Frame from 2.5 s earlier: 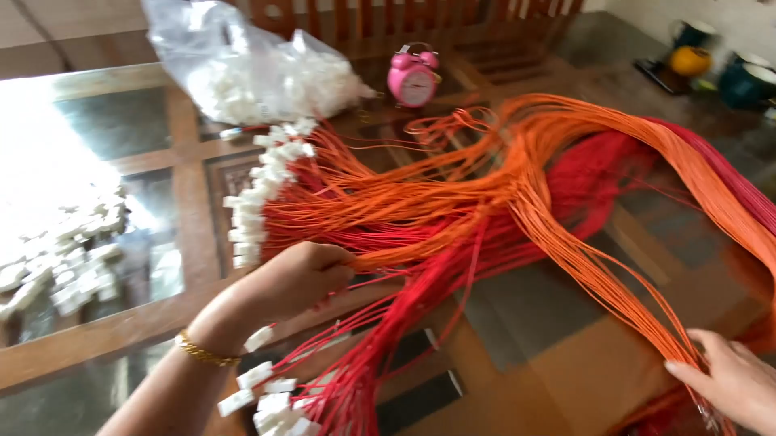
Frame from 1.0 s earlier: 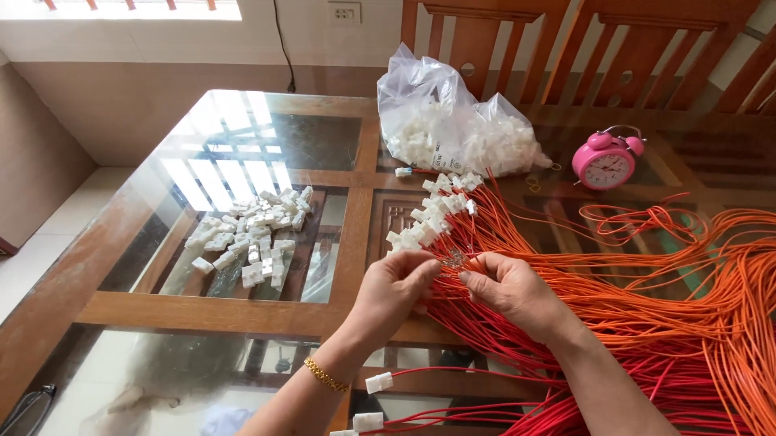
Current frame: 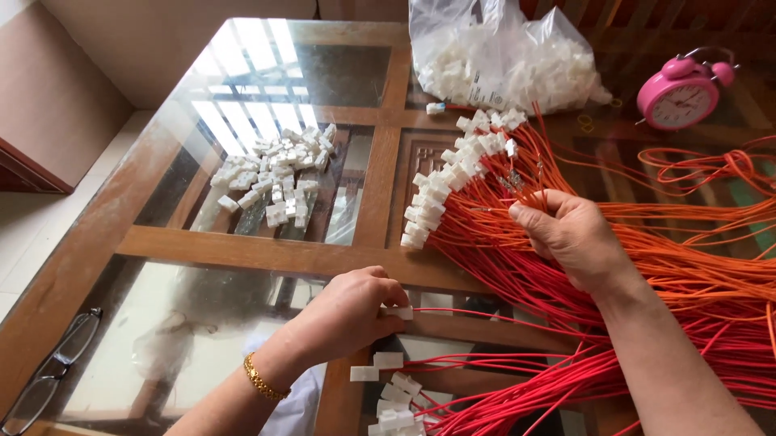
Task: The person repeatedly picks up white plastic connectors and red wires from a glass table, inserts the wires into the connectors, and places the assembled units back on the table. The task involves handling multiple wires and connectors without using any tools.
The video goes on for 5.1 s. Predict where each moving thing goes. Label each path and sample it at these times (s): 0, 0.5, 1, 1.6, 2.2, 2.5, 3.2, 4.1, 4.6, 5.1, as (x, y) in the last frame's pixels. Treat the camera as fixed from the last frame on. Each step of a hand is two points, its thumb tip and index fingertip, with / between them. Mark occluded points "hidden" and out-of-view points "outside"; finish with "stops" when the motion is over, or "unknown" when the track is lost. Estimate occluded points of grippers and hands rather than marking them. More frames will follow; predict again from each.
bunch of orange wires with metal terminals: (531, 203) (549, 192) (542, 198) (537, 199) (533, 206) (531, 207) (526, 213) (517, 209) (526, 203) (538, 188)
white connector with red wire: (398, 312) (467, 192) (464, 196) (470, 201) (476, 208) (475, 210) (479, 217) hidden hidden (461, 221)
left hand: (399, 325)/(402, 310) (460, 190)/(469, 183) (454, 174)/(468, 196) (459, 180)/(468, 206) (467, 187)/(472, 214) (468, 188)/(473, 214) (476, 196)/(483, 218) (490, 203)/(487, 205) (480, 208)/(482, 208) (463, 261)/(461, 239)
right hand: (514, 209)/(522, 217) (521, 199)/(526, 205) (520, 206)/(524, 207) (513, 211)/(520, 217) (509, 216)/(515, 226) (507, 220)/(513, 225) (506, 226)/(506, 229) (490, 213)/(495, 225) (508, 212)/(510, 223) (525, 199)/(535, 212)

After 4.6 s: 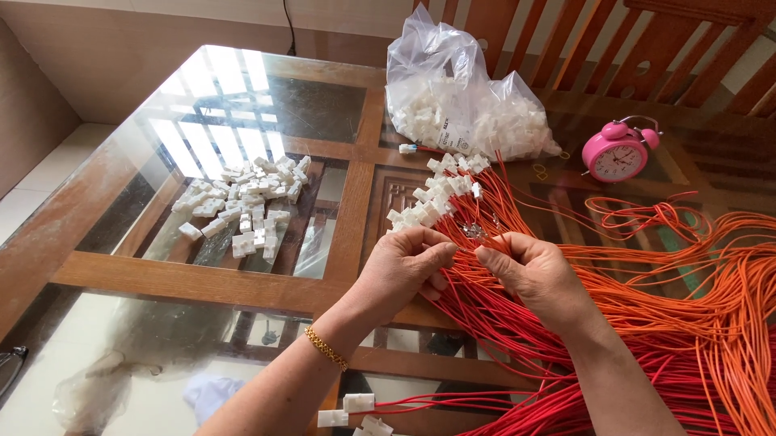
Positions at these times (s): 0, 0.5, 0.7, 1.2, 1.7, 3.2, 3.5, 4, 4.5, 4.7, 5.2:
bunch of orange wires with metal terminals: (495, 245) (505, 232) (500, 236) (503, 237) (506, 237) (504, 248) (504, 248) (503, 250) (502, 249) (501, 249) (490, 244)
white connector with red wire: (358, 402) (358, 402) (358, 402) (369, 369) (422, 271) (440, 250) (437, 248) (443, 247) stops
left hand: (453, 248)/(454, 248) (439, 300)/(435, 278) (380, 384)/(390, 360) (366, 381)/(371, 373) (425, 279)/(436, 261) (435, 251)/(444, 236) (434, 248)/(436, 229) (436, 247)/(442, 234) (441, 250)/(446, 235) stops
right hand: (479, 253)/(480, 263) (493, 241)/(502, 254) (490, 246)/(498, 256) (493, 246)/(502, 259) (493, 246)/(498, 258) (483, 264)/(488, 270) (482, 262)/(484, 267) (478, 262)/(483, 268) (477, 260)/(484, 268) (478, 260)/(484, 268) (477, 250)/(478, 265)

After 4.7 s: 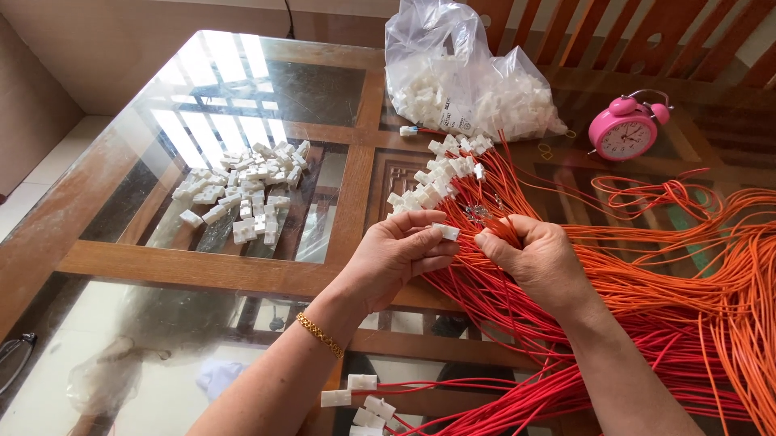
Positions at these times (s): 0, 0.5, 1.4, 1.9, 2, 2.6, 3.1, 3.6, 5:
bunch of orange wires with metal terminals: (501, 229) (489, 224) (525, 202) (484, 236) (485, 236) (493, 228) (487, 224) (489, 232) (501, 219)
white connector with red wire: (446, 231) (445, 232) (430, 236) hidden hidden hidden (431, 236) stops
white connector with red wire: (336, 397) (336, 397) (336, 397) (336, 397) (336, 397) (336, 397) (336, 397) (346, 407) (409, 240)
left hand: (439, 231)/(445, 216) (443, 234)/(445, 216) (431, 241)/(434, 227) (456, 231)/(458, 223) (457, 231)/(457, 223) (454, 237)/(454, 232) (397, 330)/(404, 311) (363, 401)/(367, 391) (409, 252)/(409, 229)
right hand: (478, 241)/(484, 248) (476, 231)/(478, 246) (512, 202)/(508, 220) (466, 244)/(475, 266) (465, 246)/(475, 268) (478, 236)/(483, 251) (477, 234)/(483, 253) (474, 238)/(479, 254) (488, 230)/(493, 247)

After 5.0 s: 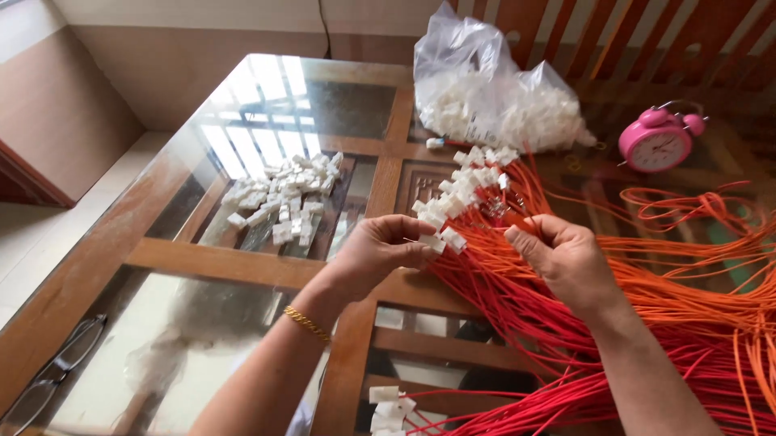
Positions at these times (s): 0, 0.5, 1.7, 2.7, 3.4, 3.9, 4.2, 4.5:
bunch of orange wires with metal terminals: (520, 224) (527, 233) (526, 238) (515, 226) (514, 230) (513, 240) (517, 232) (511, 235)
white connector with red wire: (432, 242) (456, 231) (473, 241) (448, 229) (456, 241) (462, 250) (456, 247) (456, 247)
left hand: (431, 253)/(432, 232) (453, 219)/(456, 216) (473, 221)/(470, 238) (468, 228)/(458, 216) (472, 232)/(475, 232) (467, 232)/(466, 237) (441, 314)/(441, 278) (370, 400)/(390, 381)
right hand: (508, 234)/(513, 251) (505, 243)/(509, 251) (501, 253)/(504, 262) (499, 233)/(493, 247) (501, 241)/(505, 260) (495, 245)/(511, 265) (502, 238)/(512, 258) (500, 243)/(506, 260)

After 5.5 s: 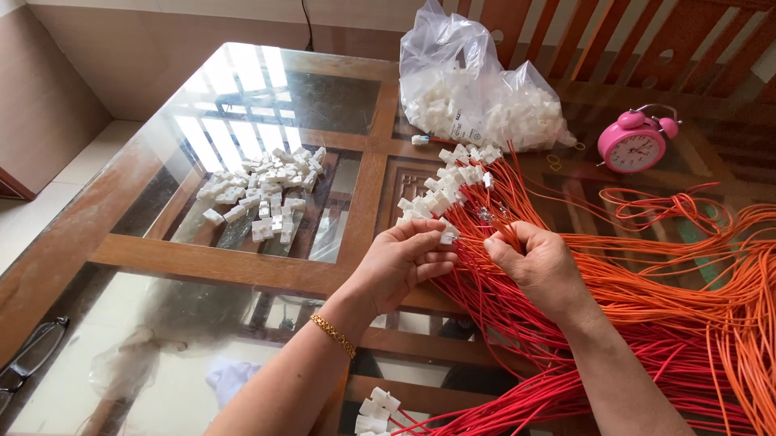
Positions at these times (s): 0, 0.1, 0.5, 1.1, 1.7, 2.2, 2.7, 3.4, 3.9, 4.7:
white connector with red wire: (446, 237) (444, 240) (443, 241) (451, 242) (454, 243) (456, 245) (460, 248) (461, 249) (460, 249) (442, 245)
left hand: (437, 234)/(443, 227) (438, 237)/(444, 227) (436, 237)/(443, 228) (444, 241)/(451, 230) (446, 242)/(456, 231) (447, 243)/(459, 234) (451, 245)/(461, 237) (452, 246)/(463, 237) (454, 247)/(463, 236) (445, 242)/(445, 229)

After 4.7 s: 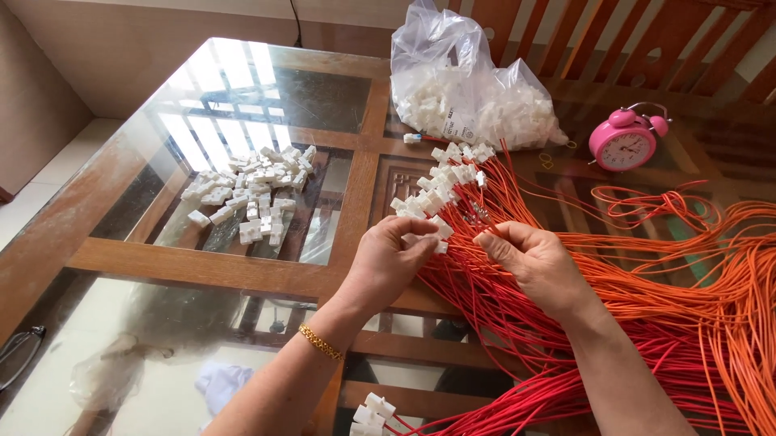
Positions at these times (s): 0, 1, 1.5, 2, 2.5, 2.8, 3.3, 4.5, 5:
bunch of orange wires with metal terminals: (492, 230) (483, 230) (502, 220) (471, 253) (464, 256) (470, 254) (484, 243) (493, 243) (493, 246)
white connector with red wire: (436, 246) (441, 249) (433, 253) (427, 257) (428, 259) (428, 259) hidden hidden hidden
white connector with red wire: hidden (378, 402) (378, 402) (378, 402) (401, 423) (408, 355) (417, 260) (428, 242) (431, 241)
left hand: (440, 243)/(439, 229) (439, 278)/(447, 269) (455, 252)/(453, 243) (425, 265)/(428, 247) (415, 435)/outside (442, 434)/outside (418, 268)/(432, 255) (417, 238)/(430, 222) (423, 245)/(433, 221)
right hand: (481, 238)/(475, 248) (475, 236)/(476, 236) (493, 230)/(486, 237) (461, 264)/(461, 288) (454, 264)/(454, 284) (457, 260)/(459, 284) (468, 246)/(471, 261) (475, 252)/(479, 267) (476, 256)/(481, 272)

